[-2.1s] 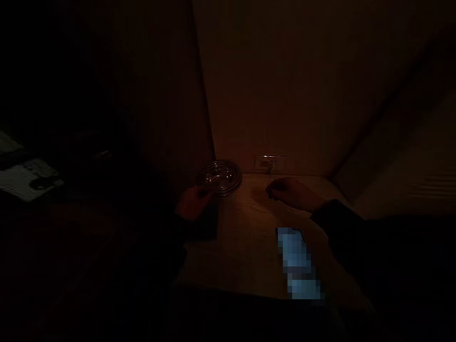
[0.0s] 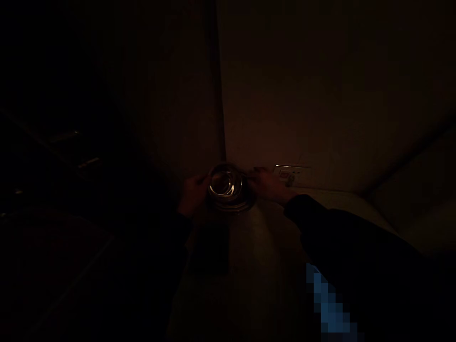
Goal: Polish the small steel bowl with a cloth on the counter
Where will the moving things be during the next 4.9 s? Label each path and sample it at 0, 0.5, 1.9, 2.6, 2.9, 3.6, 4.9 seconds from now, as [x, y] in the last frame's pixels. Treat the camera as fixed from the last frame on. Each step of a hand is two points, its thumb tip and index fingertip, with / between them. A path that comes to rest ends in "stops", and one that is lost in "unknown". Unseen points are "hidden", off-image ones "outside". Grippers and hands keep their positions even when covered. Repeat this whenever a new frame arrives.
small steel bowl: [227, 183] [236, 173] [295, 213] [294, 222] stops
left hand: [211, 176]/[212, 175] [215, 170]/[215, 168] [275, 206]/[269, 203] [269, 217]/[268, 210] [272, 216]/[273, 211] [270, 220]/[272, 211] [193, 259]/[190, 249]
right hand: [248, 181]/[245, 181] [261, 170]/[253, 170] [321, 212]/[310, 215] [324, 220]/[311, 223] [322, 221]/[314, 227] [327, 221]/[323, 231] [262, 254]/[252, 241]

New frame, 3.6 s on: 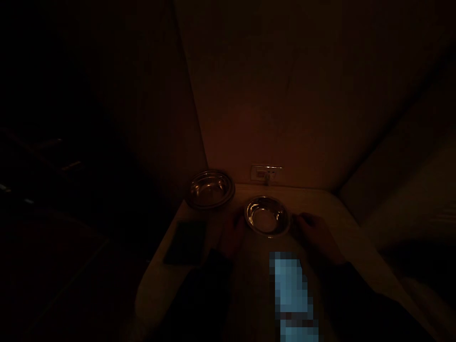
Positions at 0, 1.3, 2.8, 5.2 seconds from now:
dark green cloth: [185, 242] [185, 242] [258, 227] [319, 202]
left hand: [243, 216]/[246, 208] [168, 252]/[169, 244] [252, 208]/[250, 200] [250, 201]/[250, 201]
right hand: [294, 215]/[292, 225] [228, 245]/[222, 235] [276, 206]/[268, 201] [323, 201]/[322, 196]

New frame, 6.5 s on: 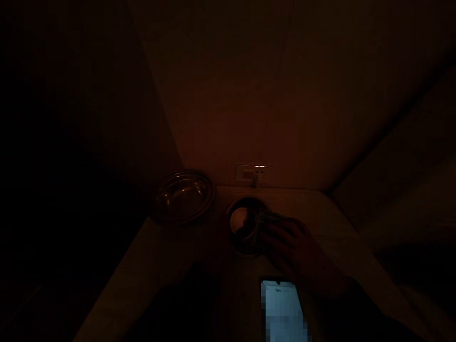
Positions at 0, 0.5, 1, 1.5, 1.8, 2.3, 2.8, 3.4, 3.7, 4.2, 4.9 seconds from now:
small steel bowl: [249, 225] [255, 221] [255, 219] [258, 223] [260, 222] [259, 222] [259, 222] [260, 223] [259, 223] [258, 223] [250, 222]
dark green cloth: [271, 230] [273, 230] [254, 229] [260, 234] [254, 229] [255, 229] [258, 230] [260, 233] [258, 231] [258, 233] [260, 228]
left hand: [226, 213]/[234, 206] [232, 210]/[240, 201] [231, 212]/[239, 201] [236, 210]/[245, 201] [234, 215]/[242, 204] [233, 214]/[242, 206] [232, 212]/[243, 205] [234, 210]/[246, 207] [233, 209]/[245, 205] [234, 214]/[241, 208] [226, 207]/[238, 201]
right hand: [271, 250]/[259, 235] [270, 249]/[260, 238] [245, 251]/[237, 237] [256, 256]/[248, 242] [246, 254]/[239, 235] [247, 254]/[238, 236] [251, 255]/[242, 236] [253, 256]/[244, 240] [252, 257]/[242, 240] [253, 258]/[240, 243] [258, 253]/[248, 240]

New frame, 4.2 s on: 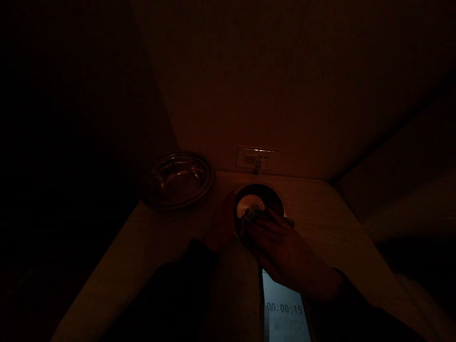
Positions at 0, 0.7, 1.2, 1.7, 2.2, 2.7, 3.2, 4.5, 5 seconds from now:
dark green cloth: [260, 220] [262, 216] [265, 223] [254, 210] [258, 223] [253, 218] [262, 225] [256, 221] [265, 223]
left hand: [234, 200]/[242, 194] [226, 192]/[238, 186] [230, 196]/[243, 188] [236, 196]/[247, 188] [237, 195]/[250, 188] [236, 194]/[249, 192] [237, 194]/[251, 192] [234, 201]/[242, 191] [233, 195]/[244, 192]
right hand: [253, 246]/[240, 231] [259, 241]/[248, 228] [260, 247]/[249, 233] [245, 235]/[236, 214] [250, 245]/[241, 232] [247, 242]/[236, 226] [262, 250]/[251, 241] [246, 243]/[236, 234] [256, 245]/[246, 241]

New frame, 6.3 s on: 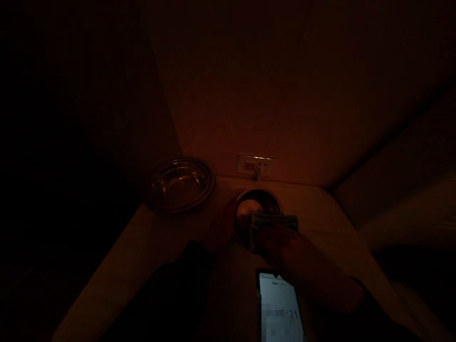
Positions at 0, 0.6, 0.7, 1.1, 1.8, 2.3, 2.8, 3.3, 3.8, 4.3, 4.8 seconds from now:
dark green cloth: [270, 227] [255, 224] [259, 225] [256, 225] [260, 227] [268, 222] [256, 222] [251, 221] [254, 228] [257, 225] [247, 226]
left hand: [236, 203]/[246, 196] [234, 209]/[242, 197] [236, 209]/[242, 197] [236, 209]/[243, 199] [233, 200]/[245, 200] [234, 199]/[243, 193] [239, 205]/[244, 191] [232, 206]/[238, 196] [231, 197]/[246, 197] [230, 193]/[246, 197] [235, 198]/[243, 188]
right hand: [266, 250]/[250, 242] [245, 246]/[240, 233] [247, 246]/[240, 233] [246, 246]/[240, 234] [255, 252]/[243, 237] [265, 245]/[251, 231] [254, 245]/[245, 230] [237, 244]/[226, 228] [243, 247]/[231, 233] [248, 250]/[236, 238] [244, 243]/[236, 225]

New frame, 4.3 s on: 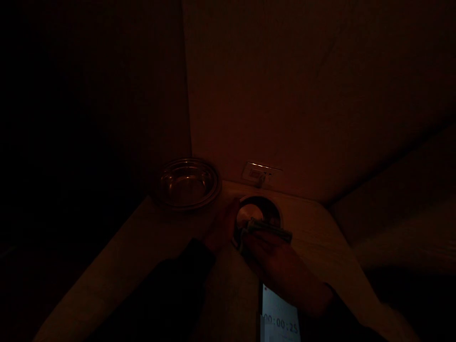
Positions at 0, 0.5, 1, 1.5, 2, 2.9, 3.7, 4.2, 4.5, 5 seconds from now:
dark green cloth: [260, 232] [252, 232] [272, 235] [256, 232] [255, 232] [259, 236] [256, 230] [259, 226] [254, 231] [258, 225]
right hand: [250, 255]/[239, 242] [247, 248]/[240, 229] [268, 259]/[249, 242] [242, 253]/[236, 231] [239, 251]/[236, 228] [250, 256]/[241, 234] [243, 245]/[234, 224] [251, 231]/[250, 213] [243, 242]/[234, 229] [250, 233]/[246, 214]

